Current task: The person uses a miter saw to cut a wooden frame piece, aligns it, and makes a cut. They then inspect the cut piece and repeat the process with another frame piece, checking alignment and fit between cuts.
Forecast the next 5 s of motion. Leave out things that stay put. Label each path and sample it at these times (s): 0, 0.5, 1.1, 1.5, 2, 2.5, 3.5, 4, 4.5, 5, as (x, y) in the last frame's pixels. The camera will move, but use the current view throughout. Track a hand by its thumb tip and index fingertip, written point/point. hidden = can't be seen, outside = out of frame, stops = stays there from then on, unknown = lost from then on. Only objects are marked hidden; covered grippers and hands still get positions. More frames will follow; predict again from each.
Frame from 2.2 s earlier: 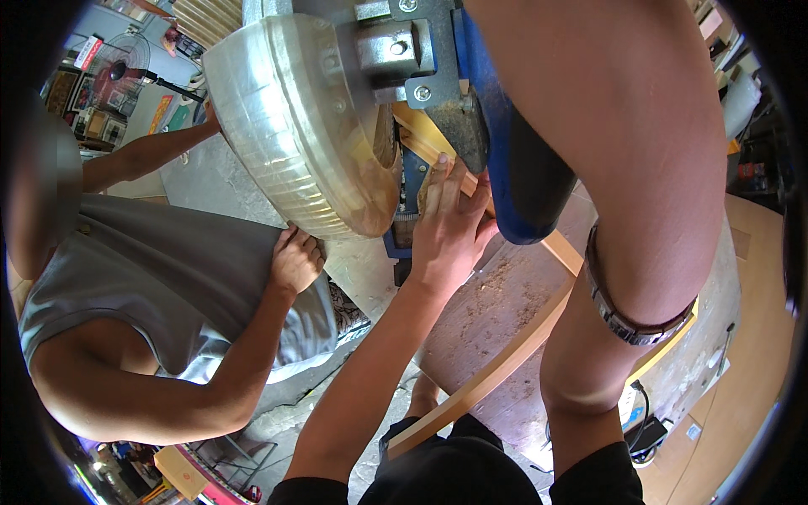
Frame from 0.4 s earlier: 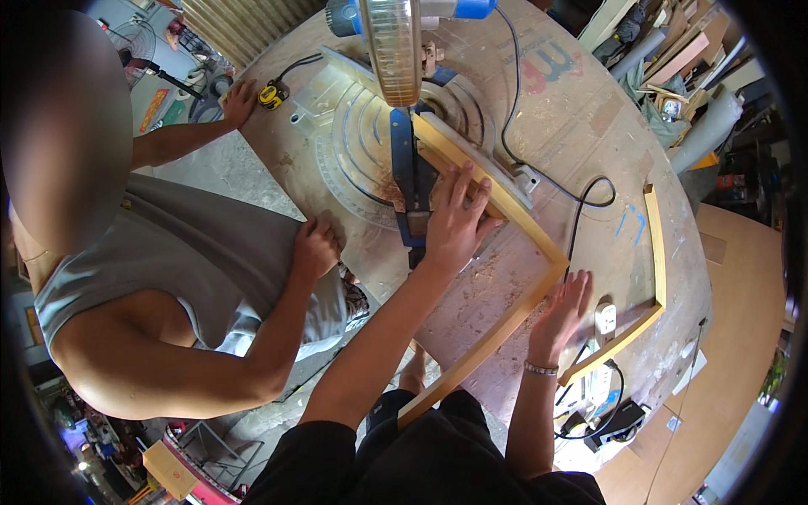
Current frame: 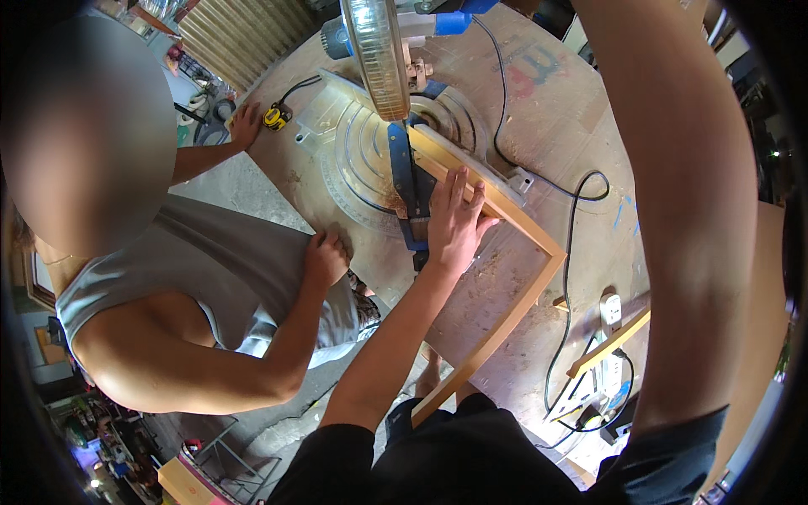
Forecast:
L-shaped wooden frame piece: (543, 240) (533, 237) (523, 228) (524, 228) (536, 239) (532, 239) (546, 247) stops
blue miter saw with clear blade guard: (383, 44) (392, 97) (396, 134) (400, 139) (396, 100) (368, 50) (401, 149) stops
left hand: (495, 224)/(486, 176) (489, 224)/(480, 179) (490, 221)/(481, 182) (490, 220)/(482, 180) (488, 224)/(479, 180) (481, 220)/(472, 180) (466, 216)/(462, 187) (459, 164)/(459, 181) stops
right hand: outside outside (487, 49)/(500, 34) (482, 58)/(498, 41) (465, 12)/outside (487, 10)/outside (484, 206)/(478, 192) (484, 204)/(478, 193) (484, 202)/(481, 189) (488, 202)/(484, 193)

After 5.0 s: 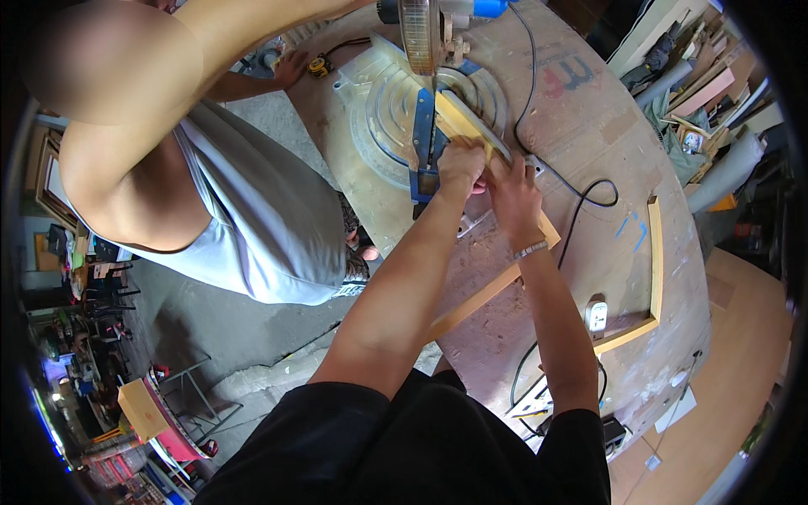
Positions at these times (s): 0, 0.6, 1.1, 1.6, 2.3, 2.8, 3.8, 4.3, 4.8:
L-shaped wooden frame piece: (548, 230) (548, 228) (551, 232) (549, 232) (548, 231) (511, 274) stops
left hand: (481, 138)/(478, 152) (480, 136)/(464, 150) (478, 137)/(471, 149) (539, 64)/(520, 60) (542, 65)/(523, 52) (541, 98)/(501, 71) (532, 102)/(501, 76) (515, 96)/(491, 87) (523, 101)/(495, 89)

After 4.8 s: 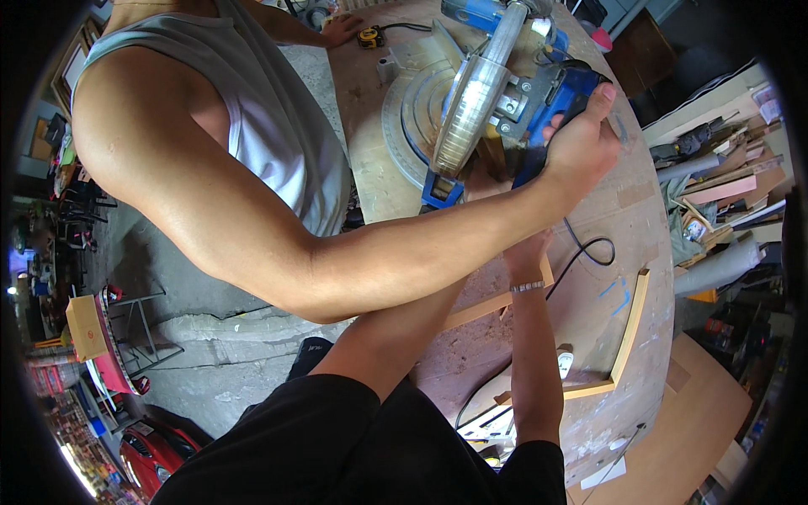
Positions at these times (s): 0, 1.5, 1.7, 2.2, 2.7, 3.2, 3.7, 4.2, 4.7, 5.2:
L-shaped wooden frame piece: (497, 302) (499, 302) (498, 302) (499, 303) (499, 301) (505, 304) (501, 285) (529, 243) (580, 405) (544, 488)
left hand: (565, 142)/(546, 121) (554, 147)/(538, 130) (553, 145)/(536, 129) (554, 141)/(538, 128) (560, 153)/(537, 133) (615, 107)/(603, 88) (497, 155)/(491, 170) (468, 150)/(476, 178) (623, 341)/(650, 310) unknown
right hand: (508, 211)/(519, 194) (503, 212)/(517, 197) (502, 213)/(516, 198) (502, 215)/(521, 194) (499, 211)/(521, 193) (511, 216)/(519, 197) (507, 233)/(532, 224) (521, 255)/(537, 251) (557, 385)/(575, 378) (549, 415)/(568, 399)

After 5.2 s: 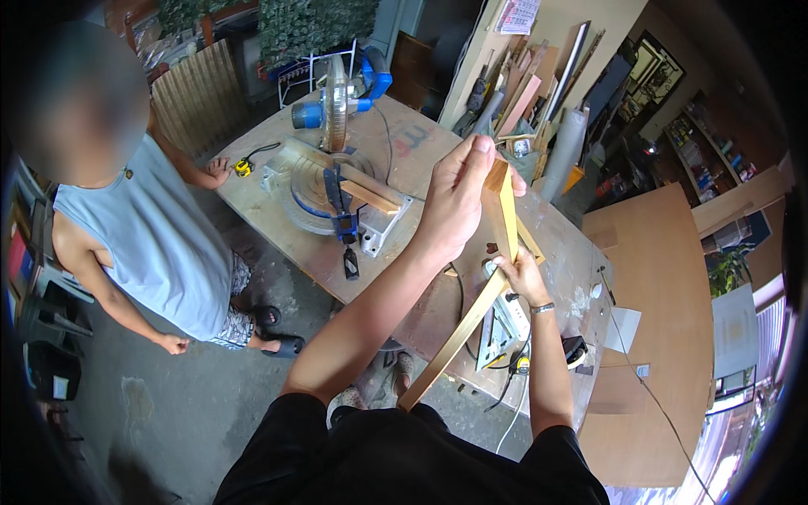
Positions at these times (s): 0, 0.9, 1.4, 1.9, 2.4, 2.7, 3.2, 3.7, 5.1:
L-shaped wooden frame piece: (508, 246) (521, 218) (486, 295) (444, 351) (417, 442) (329, 457) outside outside outside
L-shaped wooden frame piece: (538, 255) (538, 255) (534, 264) (577, 221) (633, 317) (627, 353) (583, 439) (640, 504) outside
left hand: (479, 137)/(504, 166) (478, 292)/(474, 272) (429, 350)/(427, 332) (376, 403)/(376, 391) (353, 478)/(348, 471) outside outside outside outside
right hand: (493, 258)/(496, 248) (517, 221)/(526, 219) (514, 270)/(521, 272) (553, 232)/(552, 236) (592, 363)/(593, 362) (580, 409)/(586, 401) (555, 494)/(566, 485) outside outside

